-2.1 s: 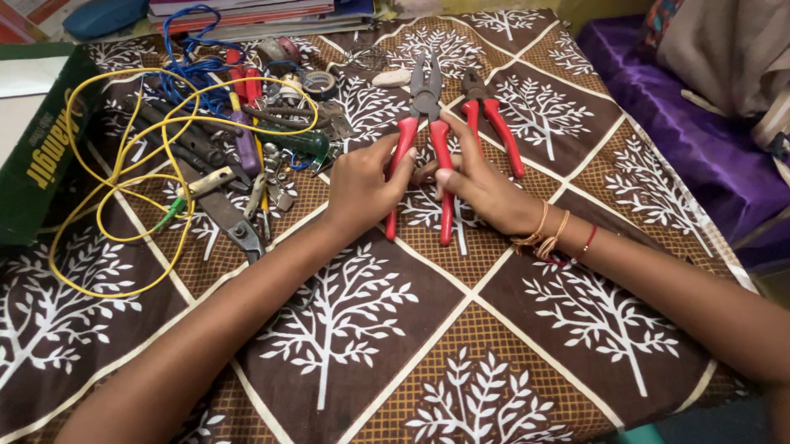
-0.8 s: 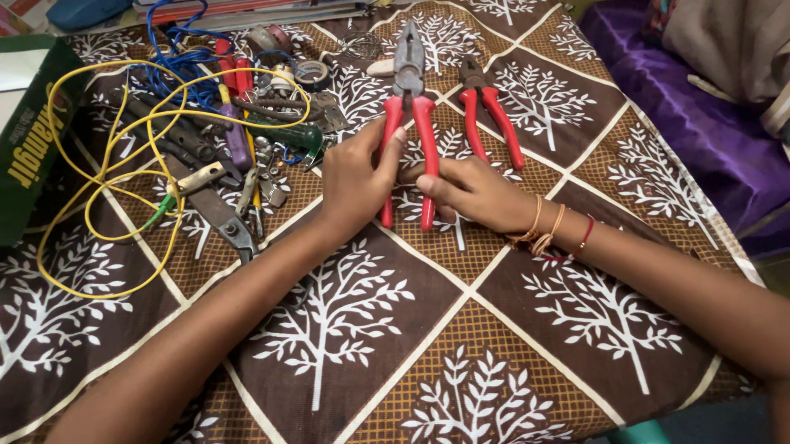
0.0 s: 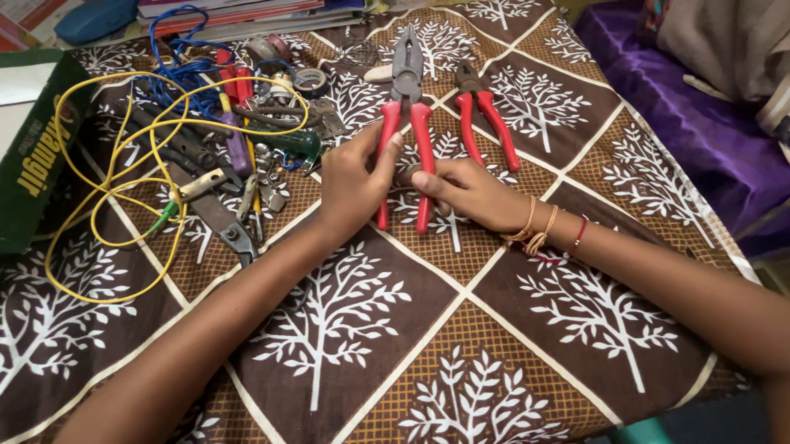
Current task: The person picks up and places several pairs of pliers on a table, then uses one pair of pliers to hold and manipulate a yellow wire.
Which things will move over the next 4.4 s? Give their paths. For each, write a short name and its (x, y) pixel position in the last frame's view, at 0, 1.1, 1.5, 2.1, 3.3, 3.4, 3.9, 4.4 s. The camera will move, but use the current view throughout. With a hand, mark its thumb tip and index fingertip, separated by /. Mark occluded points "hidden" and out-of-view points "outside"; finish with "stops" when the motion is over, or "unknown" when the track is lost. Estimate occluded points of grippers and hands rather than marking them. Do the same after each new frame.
large red-handled pliers: (406, 116) (422, 151) (428, 115) (413, 130) (432, 139) (422, 138) (428, 148) (435, 132)
left hand: (397, 138)/(388, 120) (409, 164)/(414, 140) (396, 151)/(405, 127) (398, 144)/(405, 150) (417, 163)/(403, 172) (414, 158)/(402, 163) (400, 157)/(401, 147) (404, 159)/(410, 145)
right hand: (413, 177)/(421, 199) (436, 154)/(418, 123) (446, 176)/(436, 91) (432, 168)/(435, 119) (440, 165)/(430, 124) (452, 172)/(428, 123) (421, 208)/(437, 174) (433, 216)/(450, 185)

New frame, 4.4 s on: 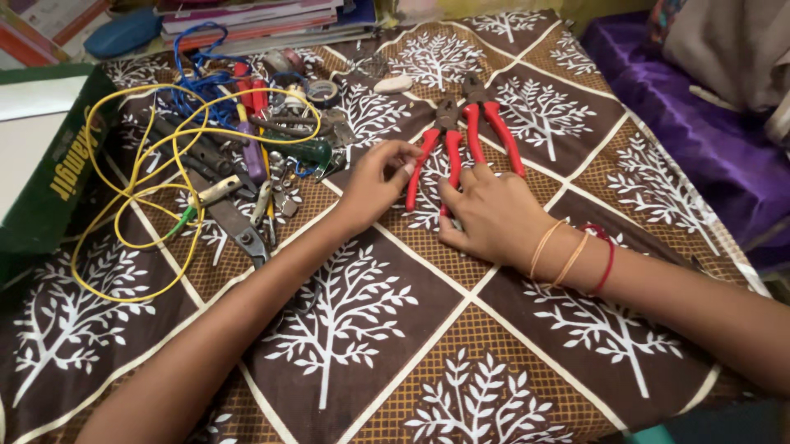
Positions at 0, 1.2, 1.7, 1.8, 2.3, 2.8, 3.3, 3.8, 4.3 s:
large red-handled pliers: (442, 141) (447, 120) stops
black-handled pliers: (201, 149) (201, 149) (201, 149) (201, 149) (201, 149) (201, 149) (201, 149) (178, 135) (222, 157)
yellow wire: (170, 175) (170, 175) (170, 175) (170, 175) (170, 175) (170, 175) (118, 149) (115, 165) (138, 143)
left hand: (413, 167)/(418, 154) (435, 190)/(436, 157) (437, 192)/(439, 159) (437, 191)/(440, 158) (435, 197)/(439, 160) (241, 157)/(227, 144) (205, 194)/(194, 174) (182, 192)/(176, 186) (140, 187)/(142, 185)
right hand: (440, 222)/(457, 192) (470, 197)/(471, 175) (476, 192)/(470, 163) (476, 191)/(471, 164) (467, 197)/(468, 167) (450, 212)/(446, 189) (245, 211)/(197, 159) (208, 191)/(156, 132) (232, 180)/(213, 146)

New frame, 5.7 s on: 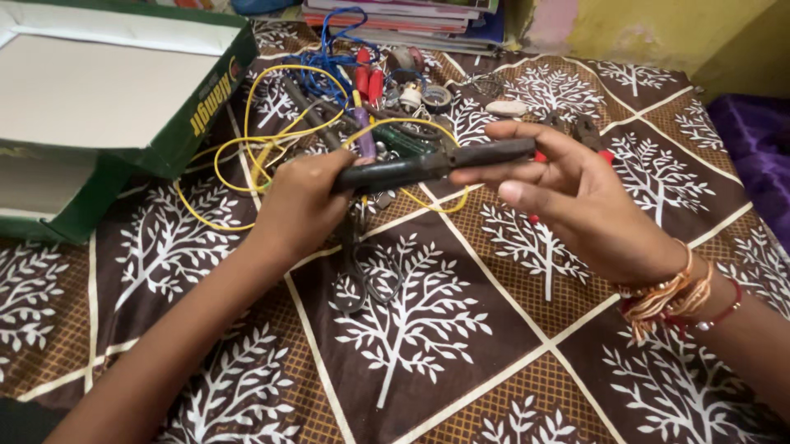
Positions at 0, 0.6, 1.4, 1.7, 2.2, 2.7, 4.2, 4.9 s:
black-handled pliers: (420, 168) (571, 143) (497, 189) (468, 182) (449, 175) (492, 187) (479, 203) (483, 203)
left hand: (355, 179)/(359, 163) (527, 222)/(527, 219) (490, 217)/(488, 224) (469, 212)/(464, 215) (455, 208)/(451, 215) (496, 228)/(491, 222) (469, 200)/(469, 239) (473, 199)/(470, 240)
right hand: (508, 185)/(489, 137) (600, 162)/(562, 150) (507, 251)/(518, 186) (487, 277)/(493, 196) (484, 277)/(490, 198) (497, 265)/(491, 207) (490, 259)/(483, 248) (515, 227)/(496, 234)

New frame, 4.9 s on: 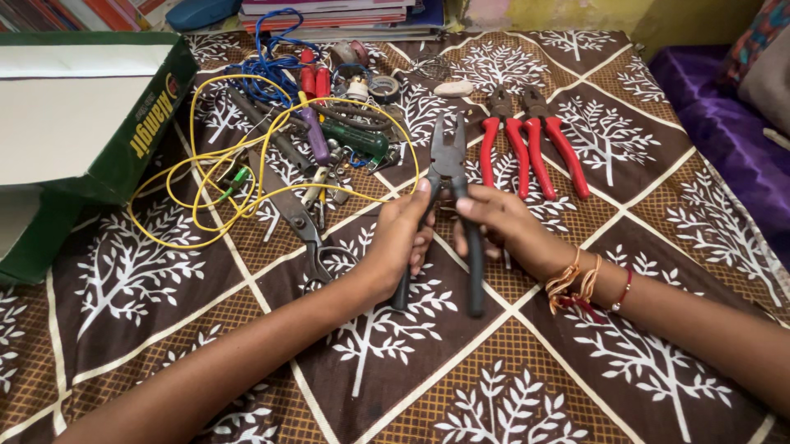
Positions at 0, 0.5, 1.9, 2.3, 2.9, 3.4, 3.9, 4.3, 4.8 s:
left hand: (422, 182)/(427, 222) (424, 182)/(426, 224) (420, 181)/(426, 223) (421, 182)/(427, 223) (422, 181)/(426, 223) (433, 185)/(441, 223) (437, 187)/(432, 224) stops
right hand: (463, 203)/(450, 213) (471, 190)/(457, 222) (477, 207)/(443, 201) (474, 203)/(442, 203) (472, 202)/(445, 206) (467, 202)/(456, 166) (462, 209)/(455, 183) (470, 199)/(458, 178) (478, 197)/(468, 153)

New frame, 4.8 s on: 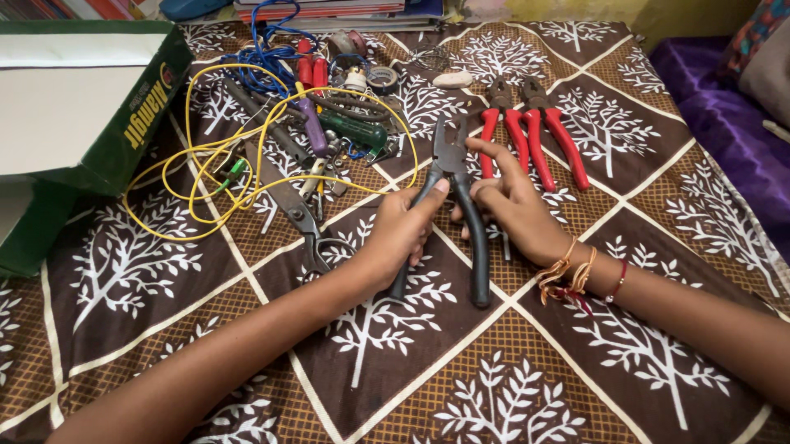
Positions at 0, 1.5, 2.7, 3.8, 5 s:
left hand: (441, 184)/(435, 218) (428, 171)/(426, 215) (419, 177)/(427, 216) stops
right hand: (478, 189)/(468, 145) (470, 198)/(463, 141) (474, 185)/(466, 166) stops

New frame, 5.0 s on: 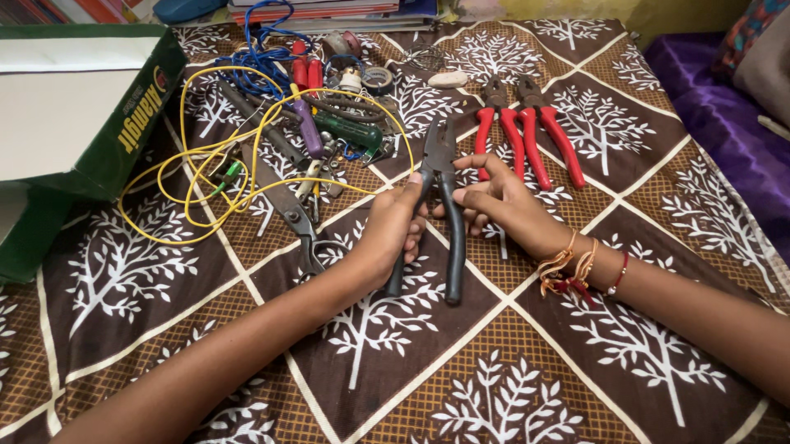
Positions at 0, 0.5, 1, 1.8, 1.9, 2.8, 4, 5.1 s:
right hand: (461, 192)/(457, 167) (467, 187)/(458, 171) (472, 188)/(458, 168) (464, 200)/(457, 168) (462, 201)/(453, 168) (456, 204)/(452, 172) (454, 204)/(460, 170) (453, 213)/(464, 167)

